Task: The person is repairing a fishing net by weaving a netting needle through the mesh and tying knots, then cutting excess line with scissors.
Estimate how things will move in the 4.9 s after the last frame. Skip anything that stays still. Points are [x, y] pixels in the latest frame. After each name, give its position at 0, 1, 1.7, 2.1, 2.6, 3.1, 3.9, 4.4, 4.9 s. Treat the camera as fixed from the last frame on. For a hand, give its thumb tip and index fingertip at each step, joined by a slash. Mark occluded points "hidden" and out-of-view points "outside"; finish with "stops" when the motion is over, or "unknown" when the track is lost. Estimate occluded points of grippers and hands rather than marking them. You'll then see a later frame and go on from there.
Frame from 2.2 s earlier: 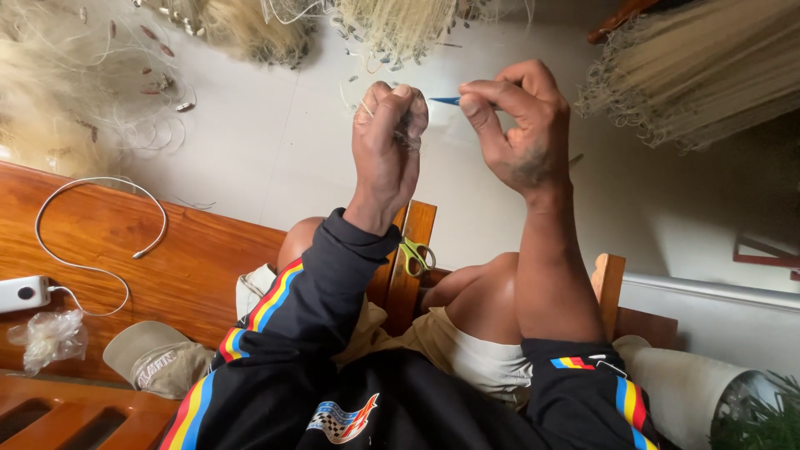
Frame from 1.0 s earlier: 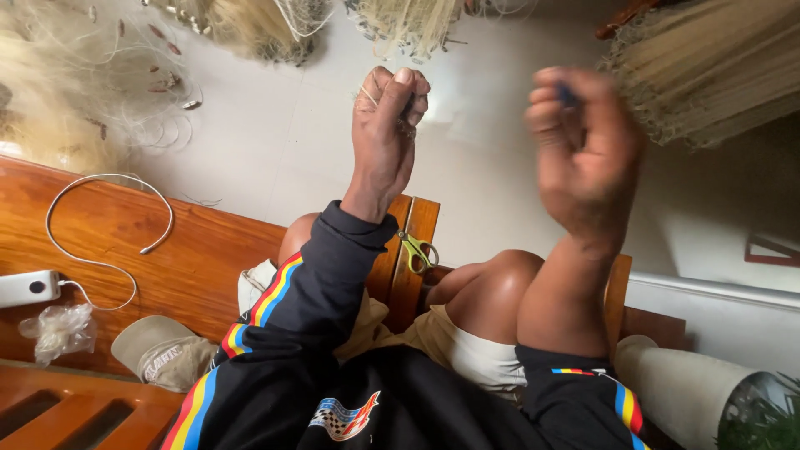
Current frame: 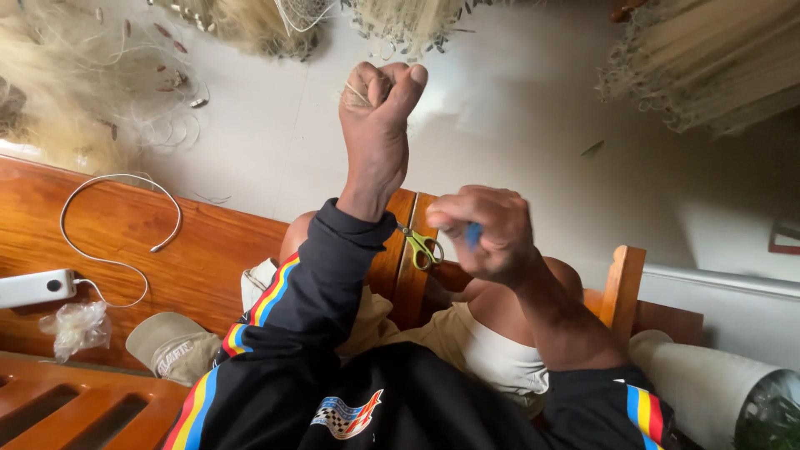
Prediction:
blue netting needle: [472, 234] [460, 97] [572, 121] [488, 161] [458, 228] [499, 82] [460, 78] [448, 87] [466, 141]
fishing net with cord and weights: [372, 95] [412, 123] [399, 103] [370, 98] [370, 96] [391, 117] [376, 116] [385, 112] [375, 109]
left hand: [419, 74]/[371, 103] [410, 85]/[401, 116] [425, 81]/[424, 106] [394, 76]/[394, 99] [418, 75]/[374, 105] [378, 76]/[393, 89] [405, 94]/[381, 109] [389, 86]/[397, 97] [405, 90]/[413, 97]
right hand: [433, 216]/[431, 217] [472, 91]/[467, 84] [547, 112]/[530, 93] [474, 170]/[467, 155] [442, 205]/[423, 209] [516, 100]/[507, 74] [481, 70]/[458, 76] [458, 87]/[462, 69] [434, 133]/[430, 114]

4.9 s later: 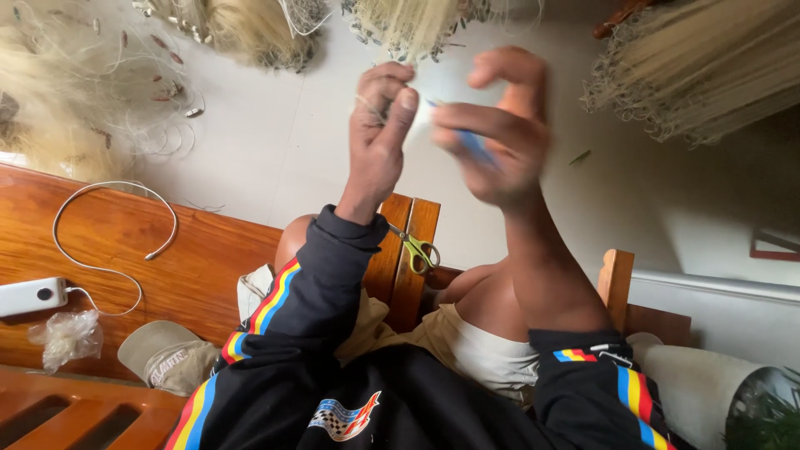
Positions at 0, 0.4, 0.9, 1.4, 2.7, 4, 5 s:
blue netting needle: [469, 140] [491, 101] [437, 187] [635, 123] [473, 53] [512, 64] [519, 197]
fishing net with cord and weights: [380, 112] [344, 95] [359, 123] [339, 111] [352, 123] [350, 133] [374, 151]
left hand: [409, 95]/[416, 102] [324, 83]/[348, 74] [406, 112]/[360, 114] [355, 87]/[372, 106] [394, 110]/[359, 118] [387, 121]/[359, 128] [408, 135]/[386, 147]
right hand: [440, 132]/[435, 115] [481, 114]/[466, 111] [441, 200]/[421, 182] [672, 130]/[655, 85] [454, 68]/[439, 48] [468, 72]/[451, 84] [481, 192]/[470, 196]

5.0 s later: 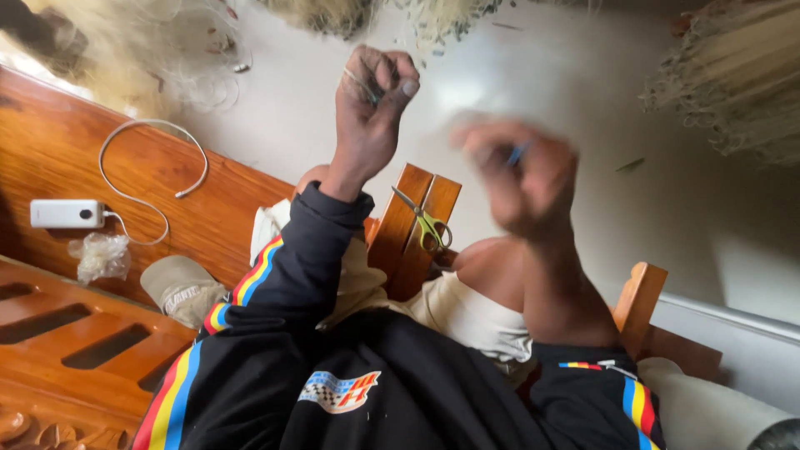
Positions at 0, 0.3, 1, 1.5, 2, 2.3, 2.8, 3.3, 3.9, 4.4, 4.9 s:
blue netting needle: [515, 155] [546, 101] [516, 87] [450, 144] [447, 57] [449, 62] [392, 62] [517, 61] [430, 165] [454, 149] [422, 87]
fishing net with cord and weights: [374, 93] [385, 86] [350, 45] [355, 57] [361, 66] [370, 82] [384, 95] [353, 58] [340, 47] [345, 60] [363, 93]
left hand: [412, 80]/[386, 89] [429, 75]/[404, 71] [341, 7]/[345, 18] [410, 45]/[367, 37] [361, 17]/[355, 38] [369, 31]/[363, 57] [396, 51]/[381, 74] [377, 25]/[374, 46] [390, 24]/[364, 47] [389, 34]/[348, 57] [365, 46]/[359, 70]
right hand: [474, 143]/[464, 149] [502, 82]/[481, 73] [478, 92]/[471, 99] [425, 187]/[406, 149] [435, 46]/[436, 50] [425, 56]/[429, 57] [397, 72]/[395, 47] [495, 58]/[504, 38] [425, 167]/[417, 159] [413, 139]/[412, 138] [439, 97]/[421, 78]

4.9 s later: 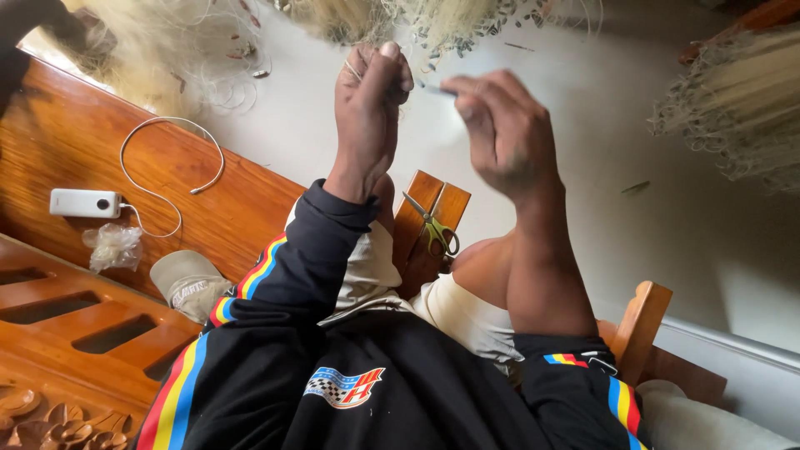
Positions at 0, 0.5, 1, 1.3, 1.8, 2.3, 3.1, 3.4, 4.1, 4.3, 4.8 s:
blue netting needle: [448, 91] [456, 71] [496, 54] [553, 89] [510, 164] [447, 211] [451, 173] [457, 98] [440, 99] [443, 101] [431, 113]
fishing net with cord and weights: [390, 95] [405, 88] [463, 89] [454, 71] [416, 68] [415, 86] [408, 94] [431, 105] [427, 84] [428, 89] [416, 95]
left hand: [395, 52]/[388, 73] [410, 42]/[400, 69] [474, 41]/[455, 72] [500, 50]/[484, 81] [445, 53]/[445, 70] [459, 76]/[422, 91] [451, 117]/[425, 89] [463, 108]/[468, 106] [405, 37]/[426, 63] [412, 43]/[427, 68] [403, 50]/[423, 78]
right hand: [464, 100]/[446, 83] [466, 77]/[459, 66] [496, 57]/[503, 13] [549, 97]/[540, 67] [491, 164]/[484, 152] [428, 202]/[423, 190] [469, 183]/[435, 151] [465, 140]/[483, 116] [438, 255]/[432, 230] [442, 251]/[437, 222] [458, 244]/[442, 216]

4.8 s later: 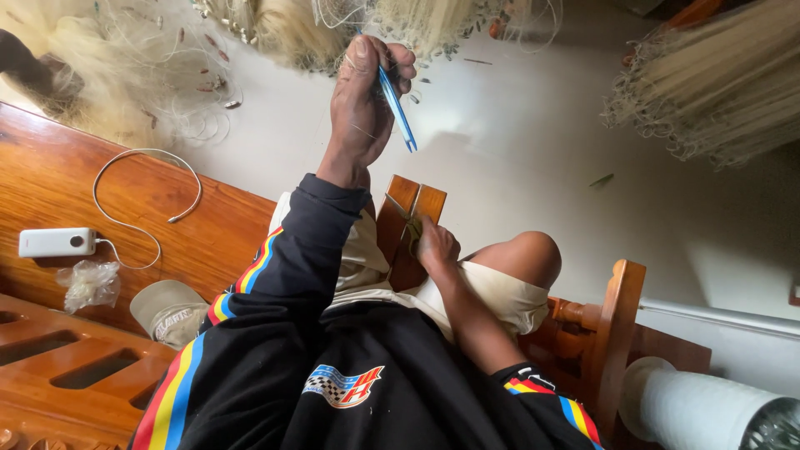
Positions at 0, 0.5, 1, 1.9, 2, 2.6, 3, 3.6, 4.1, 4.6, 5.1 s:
blue netting needle: [394, 100] [394, 98] [405, 105] [409, 108] [408, 108] [397, 92] [411, 99] [459, 100] [630, 141] [664, 149] [481, 120]
green-handled scissors: [412, 224] [476, 145] [483, 103] [486, 108] [489, 109] [410, 224] [407, 231] stops
fishing net with cord and weights: [379, 85] [379, 89] [390, 89] [398, 92] [397, 92] [391, 81] [401, 87] [386, 78] [380, 86] [384, 95] [400, 90]
left hand: [362, 44]/[383, 70] [371, 51]/[391, 74] [381, 52]/[401, 76] [391, 57]/[408, 79] [387, 54]/[406, 77] [371, 50]/[391, 66] [390, 57]/[414, 67] [367, 50]/[404, 47] [407, 67]/[420, 64] [412, 74]/[418, 75] [442, 91]/[435, 74]
right hand: [438, 239]/[420, 215] [465, 162]/[488, 131] [504, 135]/[504, 84] [502, 138]/[502, 91] [488, 134]/[500, 96] [423, 248]/[420, 218] [454, 149]/[449, 144] [454, 126]/[463, 117] [584, 143]/[620, 128] [600, 146]/[607, 140] [438, 115]/[450, 111]

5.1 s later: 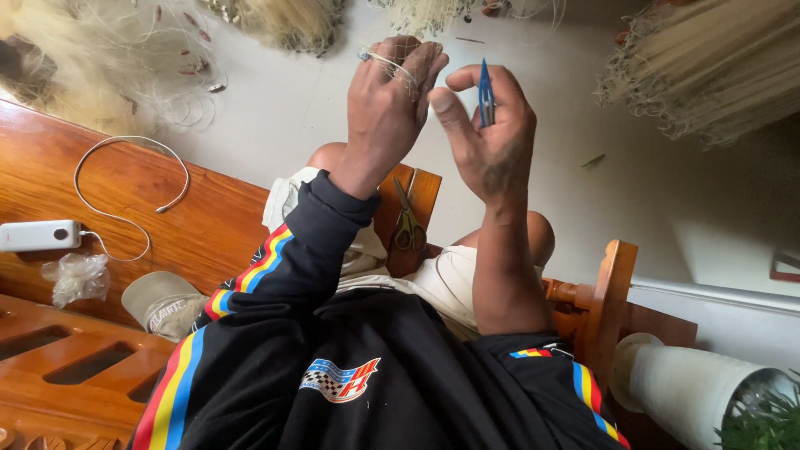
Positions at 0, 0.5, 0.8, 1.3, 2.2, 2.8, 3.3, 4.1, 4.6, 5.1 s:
blue netting needle: [485, 98] [480, 94] [534, 83] [506, 60] [473, 48] [477, 53] [479, 53] [442, 56] [430, 55] [426, 60]
fishing net with cord and weights: [398, 67] [399, 69] [381, 59] [386, 56] [362, 87] [366, 93] [366, 91] [359, 85] [372, 85] [396, 73]
left hand: [442, 68]/[434, 50] [443, 65]/[436, 50] [417, 49]/[415, 52] [368, 26]/[377, 41] [395, 66]/[363, 81] [402, 73]/[365, 84] [404, 67]/[363, 84] [400, 63]/[356, 75] [415, 71]/[370, 76] [440, 67]/[400, 70]
right hand: [441, 93]/[452, 89] [442, 83]/[443, 102] [484, 75]/[482, 78] [467, 70]/[472, 72] [438, 65]/[436, 78] [439, 66]/[438, 76] [439, 69]/[438, 76] [428, 36]/[438, 49] [439, 33]/[445, 31] [421, 63]/[418, 47]

